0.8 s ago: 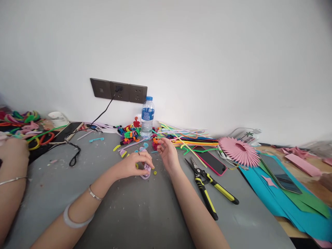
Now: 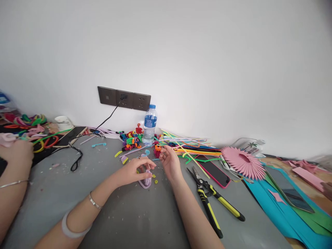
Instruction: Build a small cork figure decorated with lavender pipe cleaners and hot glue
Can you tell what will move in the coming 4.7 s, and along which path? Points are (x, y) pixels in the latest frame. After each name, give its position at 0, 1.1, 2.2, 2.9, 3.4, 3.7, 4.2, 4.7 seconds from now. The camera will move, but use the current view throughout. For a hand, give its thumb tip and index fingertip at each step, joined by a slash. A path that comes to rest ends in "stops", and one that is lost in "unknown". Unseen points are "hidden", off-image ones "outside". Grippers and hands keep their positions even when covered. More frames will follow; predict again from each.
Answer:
coiled lavender pipe cleaner piece: (147, 179) (147, 179) (147, 179) (147, 165) (144, 150) (144, 151) (147, 152) (146, 155)
left hand: (152, 176)/(154, 169) (152, 172)/(152, 172) (153, 182)/(152, 176) (148, 162)/(146, 161) (145, 152)/(140, 149) (145, 152)/(140, 150) (143, 150)/(142, 154) (140, 148)/(142, 157)
right hand: (167, 147)/(166, 148) (166, 147)/(165, 149) (167, 147)/(165, 148) (166, 147)/(165, 148) (157, 151)/(151, 148) (153, 154)/(150, 159) (152, 156)/(152, 160) (154, 157)/(156, 157)

